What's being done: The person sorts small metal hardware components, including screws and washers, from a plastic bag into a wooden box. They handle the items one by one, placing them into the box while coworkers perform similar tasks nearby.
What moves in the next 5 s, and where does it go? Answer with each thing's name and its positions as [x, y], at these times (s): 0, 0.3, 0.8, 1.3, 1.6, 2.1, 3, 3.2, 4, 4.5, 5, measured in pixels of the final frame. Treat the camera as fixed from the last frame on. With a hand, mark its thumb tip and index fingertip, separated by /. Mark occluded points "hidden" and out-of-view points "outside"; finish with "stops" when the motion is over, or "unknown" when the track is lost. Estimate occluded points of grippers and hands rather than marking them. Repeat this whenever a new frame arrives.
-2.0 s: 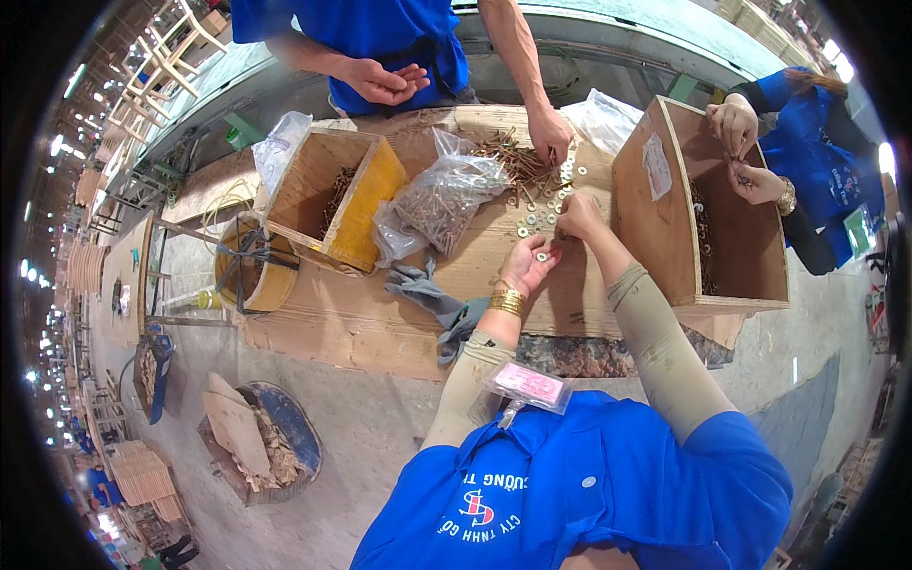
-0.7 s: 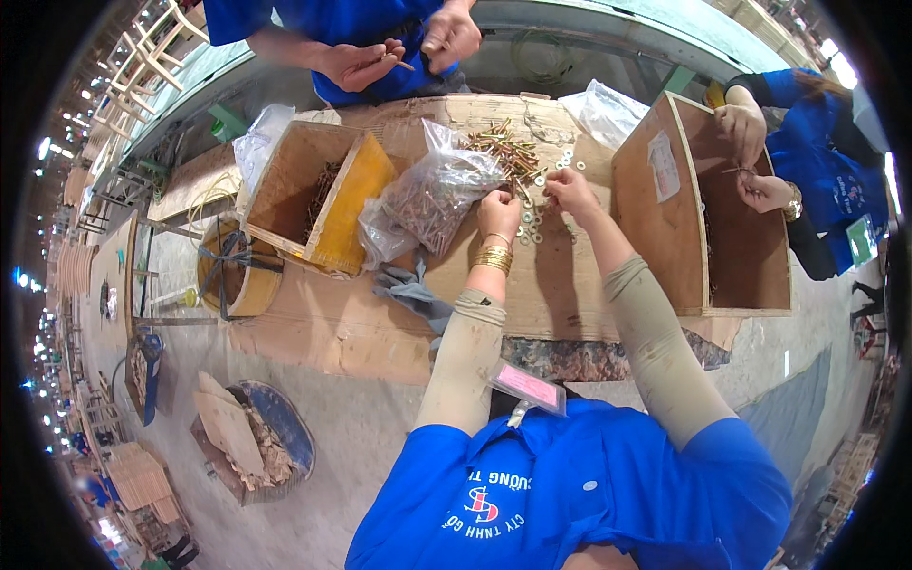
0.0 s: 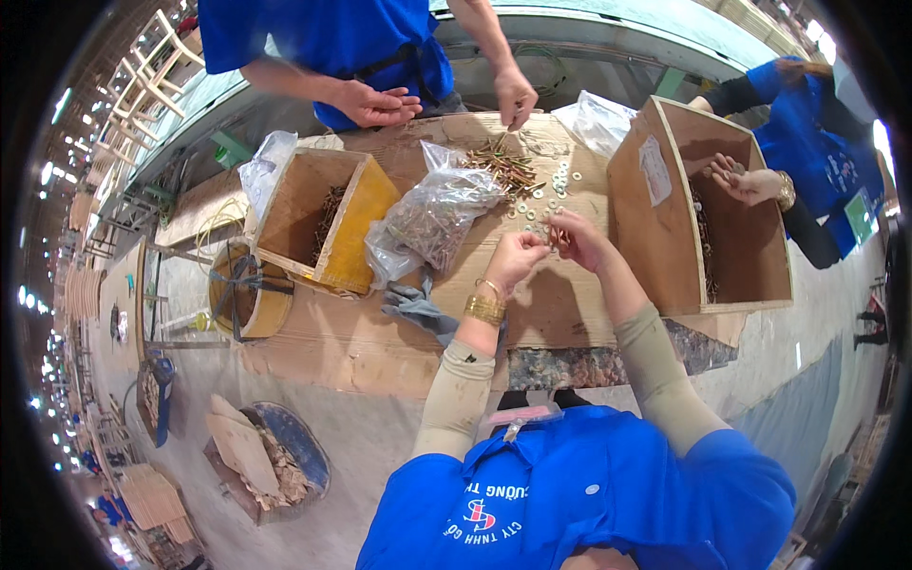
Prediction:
handful of metal washers: hidden hidden hidden [741, 277] [737, 264] [731, 244] [732, 255] [734, 251] [731, 242] [729, 236] hidden
handful of brass screws: [560, 238] [586, 287] [744, 295] [791, 278] [773, 256] [758, 240] [761, 245] [758, 246] [754, 235] [745, 237] hidden
left hand: [548, 246]/[546, 249] [543, 290]/[548, 285] [684, 240]/[692, 238] [751, 266]/[754, 268] [750, 254]/[752, 256] [739, 239]/[740, 241] [746, 245]/[748, 245] [748, 243]/[747, 244] [747, 229]/[743, 228] [732, 227]/[733, 230] [722, 229]/[725, 230]
right hand: [552, 221]/[553, 224] [576, 281]/[578, 289] [735, 300]/[727, 294] [788, 276]/[782, 281] [773, 258]/[771, 254] [754, 239]/[750, 240] [765, 235]/[762, 235] [769, 238]/[767, 234] [753, 247]/[752, 244] [750, 232]/[740, 231] [746, 230]/[736, 233]

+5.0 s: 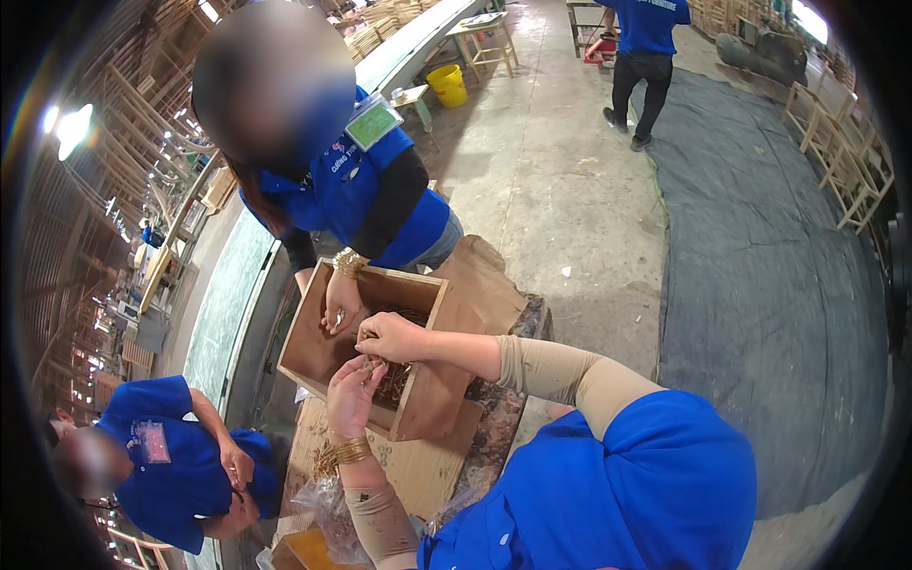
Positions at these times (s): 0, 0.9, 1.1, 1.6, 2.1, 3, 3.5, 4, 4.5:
right hand: [361, 347]/[367, 350] [364, 350]/[366, 348] [361, 355]/[364, 354] [364, 352]/[371, 349] [364, 368]/[363, 364] [368, 340]/[362, 334] [375, 351]/[358, 347] [390, 341]/[382, 339] [385, 345]/[385, 342]

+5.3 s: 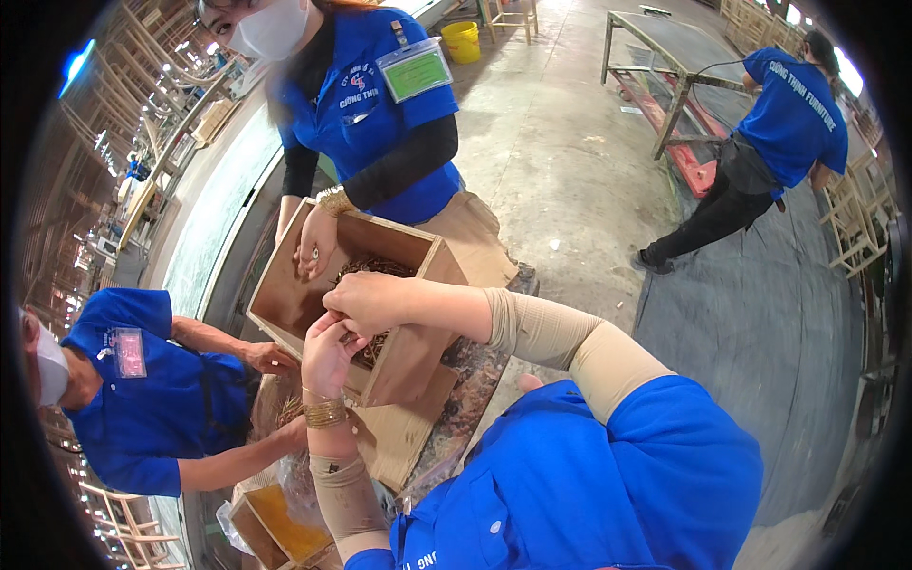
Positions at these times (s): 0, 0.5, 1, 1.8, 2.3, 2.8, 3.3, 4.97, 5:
handful of brass screws: hidden hidden hidden hidden hidden [307, 412] [330, 462] hidden hidden
left hand: [346, 320]/[351, 310] [343, 324]/[351, 309] [291, 452]/[295, 441] [411, 517]/[411, 509] [398, 516]/[397, 509] [400, 515]/[399, 508] [351, 497]/[358, 489] [341, 460]/[346, 464] [341, 464]/[347, 467]
right hand: [351, 325]/[351, 320] [348, 294]/[350, 293] [390, 469]/[389, 469] [296, 412]/[309, 405] [295, 423]/[303, 417] [293, 410]/[297, 409] [321, 455]/[318, 459] [354, 470]/[359, 472] [354, 472]/[360, 475]

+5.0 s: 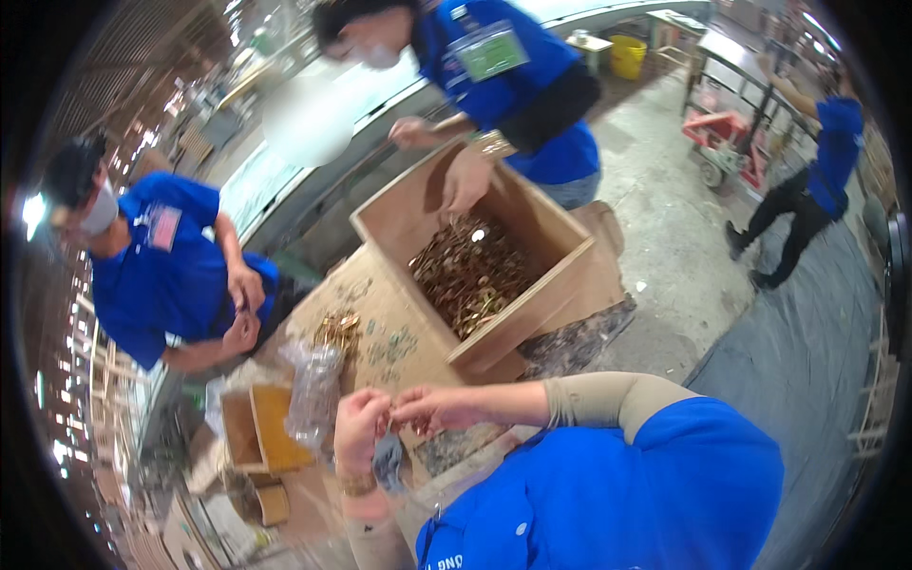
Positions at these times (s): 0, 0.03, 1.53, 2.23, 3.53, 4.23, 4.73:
handful of brass screws: hidden hidden [531, 278] [525, 242] hidden [538, 259] [539, 272]
left hand: [390, 394]/[392, 400] [388, 397]/[391, 403] [507, 259]/[503, 261] [496, 256]/[506, 255] [489, 266]/[498, 262] [489, 270]/[496, 253] [496, 275]/[503, 261]
right hand: [399, 410]/[400, 414] [399, 413]/[401, 417] [521, 263]/[516, 267] [527, 230]/[517, 220] [503, 274]/[502, 266] [527, 244]/[523, 242] [546, 260]/[540, 257]

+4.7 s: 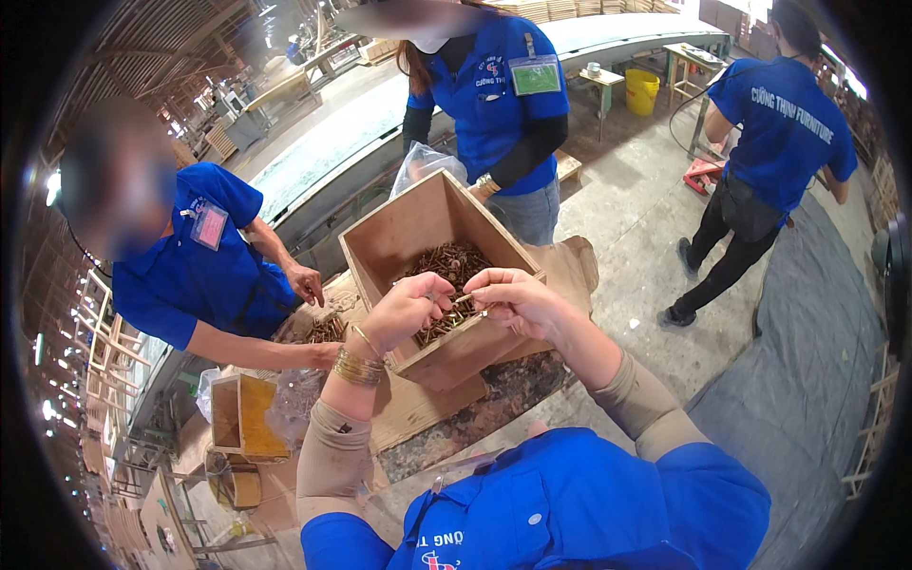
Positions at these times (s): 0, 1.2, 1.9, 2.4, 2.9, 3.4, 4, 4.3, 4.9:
handful of metal washers: hidden [443, 289] [446, 290] [475, 294] [506, 298] [506, 287] [491, 280] [477, 278] hidden
handful of brass screws: [472, 302] [483, 317] [478, 292] [481, 293] [511, 294] [527, 302] hidden hidden hidden
left hand: [438, 303]/[448, 291] [440, 288]/[447, 282] [441, 288]/[450, 283] [456, 289]/[463, 287] [501, 289]/[506, 289] [499, 279]/[508, 276] [484, 273]/[491, 273] [471, 271]/[477, 269] [436, 289]/[440, 287]
right hand: [478, 292]/[474, 288] [462, 304]/[460, 303] [468, 284]/[472, 286] [468, 273]/[469, 277] [511, 276]/[503, 291] [525, 285]/[521, 289] [490, 266]/[491, 261] [480, 270]/[477, 266] [505, 352]/[503, 346]

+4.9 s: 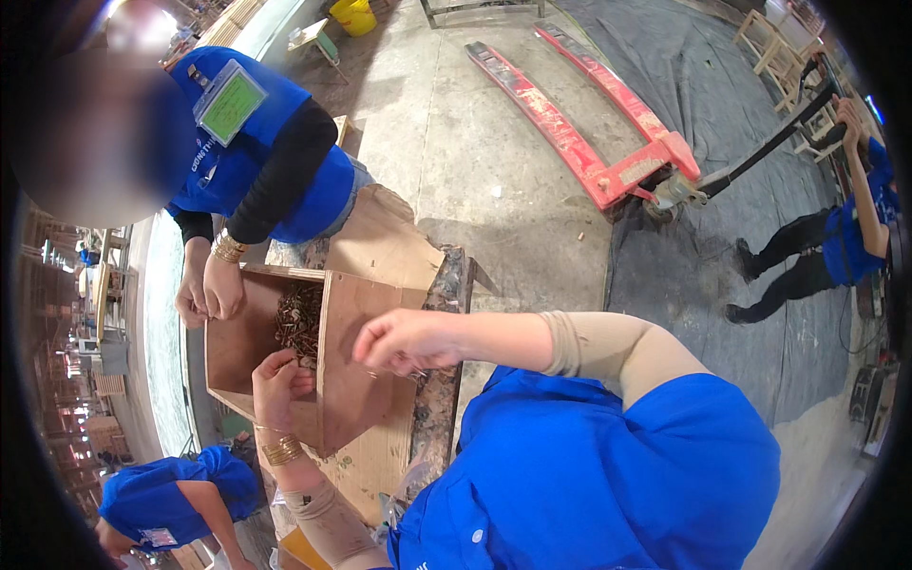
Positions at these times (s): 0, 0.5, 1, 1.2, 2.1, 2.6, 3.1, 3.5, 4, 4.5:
handful of brass screws: hidden hidden hidden hidden [286, 460] [292, 451] [295, 424] [374, 439] [426, 446] [422, 457]
left hand: [290, 360]/[293, 352] [248, 458]/[249, 442] [359, 516]/[358, 511] [357, 494]/[356, 489] [346, 479]/[348, 475] [354, 486]/[356, 480] [348, 475]/[351, 469] [320, 427]/[313, 427] [330, 429]/[326, 425] [347, 441]/[340, 437]
right hand: [367, 365]/[363, 360] [444, 397]/[441, 398] [430, 447]/[425, 447] [398, 461]/[397, 462] [285, 466]/[286, 445] [289, 455]/[290, 446] [284, 422]/[288, 429] [353, 437]/[357, 437] [403, 441]/[405, 439] [397, 449]/[400, 448]

